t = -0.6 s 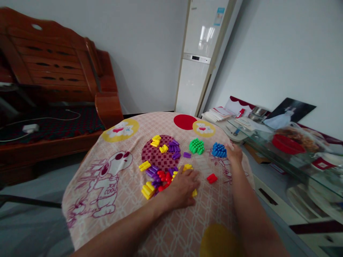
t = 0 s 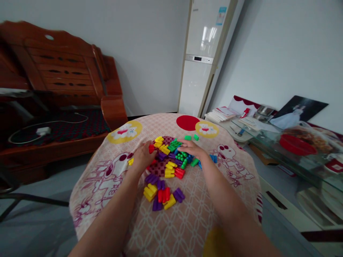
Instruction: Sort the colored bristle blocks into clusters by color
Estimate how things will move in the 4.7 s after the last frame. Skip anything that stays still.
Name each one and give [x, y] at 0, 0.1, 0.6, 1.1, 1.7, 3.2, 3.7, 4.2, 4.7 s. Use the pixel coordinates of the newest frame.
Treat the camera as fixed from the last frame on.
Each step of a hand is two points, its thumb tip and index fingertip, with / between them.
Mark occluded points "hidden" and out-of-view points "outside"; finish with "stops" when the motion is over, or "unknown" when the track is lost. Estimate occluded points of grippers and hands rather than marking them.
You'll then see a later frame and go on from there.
bunch of green blocks: [180, 151] [175, 159] hidden hidden hidden hidden hidden hidden hidden
bunch of blue blocks: [190, 157] [181, 159] hidden hidden hidden hidden hidden hidden hidden
green block: hidden hidden [183, 184] [177, 188] stops
left hand: [155, 150]/[151, 141] [154, 147]/[149, 140] [197, 169]/[198, 157] [166, 169]/[173, 166] [164, 141]/[164, 137] [155, 175]/[160, 174] [177, 137]/[177, 135] [160, 146]/[163, 145] [147, 152]/[146, 147]
right hand: [177, 150]/[176, 141] [169, 155]/[165, 144] [211, 147]/[212, 144] [181, 152]/[177, 152] [178, 143]/[176, 143] [180, 157]/[181, 153] [197, 151]/[194, 152] stops

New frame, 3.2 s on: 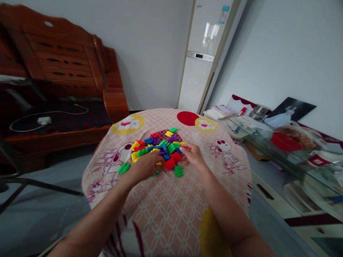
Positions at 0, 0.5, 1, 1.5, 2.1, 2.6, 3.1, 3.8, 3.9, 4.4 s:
yellow block: hidden [184, 144] [184, 144] [184, 144] [183, 144] [183, 142] [224, 144] [222, 138] stops
yellow block: hidden hidden [177, 143] [177, 143] hidden hidden [177, 144] [179, 141] [182, 140] [186, 144]
left hand: [158, 162]/[163, 162] [178, 130]/[178, 128] [163, 137]/[165, 136] [151, 142]/[150, 138] [179, 140]/[181, 136] [178, 144]/[177, 145] [177, 145]/[177, 145] [179, 142]/[178, 143] [181, 140]/[181, 142] [186, 145]/[186, 143]
right hand: [181, 147]/[182, 145] [196, 143]/[193, 144] [196, 143]/[193, 145] [196, 144]/[194, 145] [186, 143]/[188, 148] [182, 145]/[182, 142] [225, 147]/[224, 145] [217, 141]/[218, 138] [206, 139]/[205, 138] [187, 141]/[185, 140]

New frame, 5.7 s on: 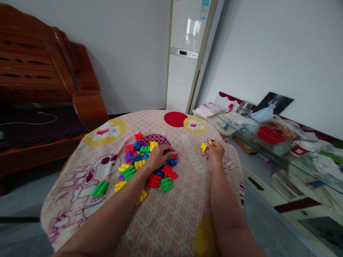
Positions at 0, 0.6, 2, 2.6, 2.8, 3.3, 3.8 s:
yellow block: [154, 145] [154, 145] [161, 145] [197, 142] [207, 144] [210, 145] hidden
left hand: [172, 153]/[175, 152] [172, 153]/[175, 153] [161, 149]/[163, 143] [171, 150]/[172, 150] [171, 151]/[173, 151] [151, 142]/[154, 140] [153, 147]/[156, 141]
right hand: [210, 144]/[209, 143] [211, 143]/[207, 146] [189, 144]/[187, 141] [197, 144]/[196, 146] [208, 145]/[207, 147] [208, 146]/[211, 147] [202, 145]/[201, 145]

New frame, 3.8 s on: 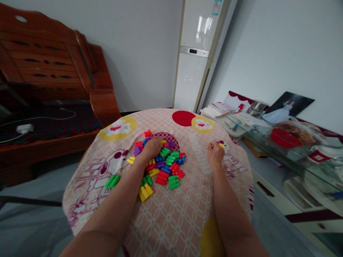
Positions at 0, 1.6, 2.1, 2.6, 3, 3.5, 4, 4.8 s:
yellow block: [163, 142] [224, 143] [223, 150] [223, 150] hidden hidden hidden hidden
yellow block: hidden hidden hidden hidden hidden [161, 147] [163, 145] [190, 152]
left hand: [161, 145]/[164, 139] [186, 149]/[191, 144] [184, 147]/[188, 143] [162, 138]/[163, 135] [146, 155]/[150, 149] [159, 141]/[163, 136] [163, 148]/[166, 142] [185, 154]/[193, 147]
right hand: [210, 145]/[209, 145] [225, 145]/[225, 142] [227, 149]/[222, 151] [230, 147]/[225, 149] [223, 143]/[220, 142] [215, 143]/[212, 142] [211, 144]/[208, 143] [191, 150]/[192, 151]

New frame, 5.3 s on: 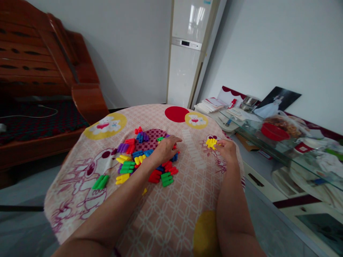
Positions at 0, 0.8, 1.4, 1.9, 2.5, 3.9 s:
yellow block: hidden hidden [161, 144] [174, 141] [189, 148] hidden
left hand: [177, 149]/[183, 142] [166, 142]/[170, 138] [159, 148]/[166, 142] [171, 144]/[173, 140] [179, 146]/[181, 146] [139, 138]/[140, 137]
right hand: [215, 145]/[215, 144] [212, 143]/[212, 142] [194, 146]/[194, 147] [184, 146]/[183, 146] [188, 145]/[193, 152] [144, 168]/[140, 156]

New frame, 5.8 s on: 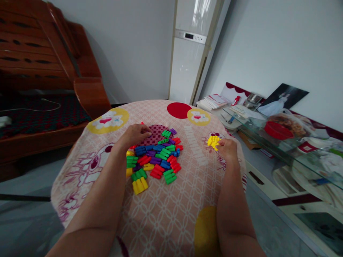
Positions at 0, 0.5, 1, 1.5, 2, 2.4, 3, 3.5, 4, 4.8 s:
yellow block: [140, 186] [140, 186] [140, 186] [138, 188] [151, 171] [193, 142] [212, 140] [207, 142] stops
left hand: [151, 134]/[151, 134] [150, 133]/[150, 133] [144, 132]/[144, 131] [139, 132]/[140, 131] [138, 132]/[140, 131] [143, 133]/[144, 132] [146, 133]/[146, 133] [145, 133]/[146, 132] [137, 135]/[138, 133] [132, 152]/[131, 146]
right hand: [218, 145]/[216, 144] [218, 146]/[216, 146] [211, 137]/[209, 139] [133, 197]/[135, 184] [148, 174]/[146, 170] [194, 140]/[192, 137] [214, 139]/[212, 136] [212, 139]/[207, 137] [188, 142]/[185, 142] [182, 147]/[179, 147]

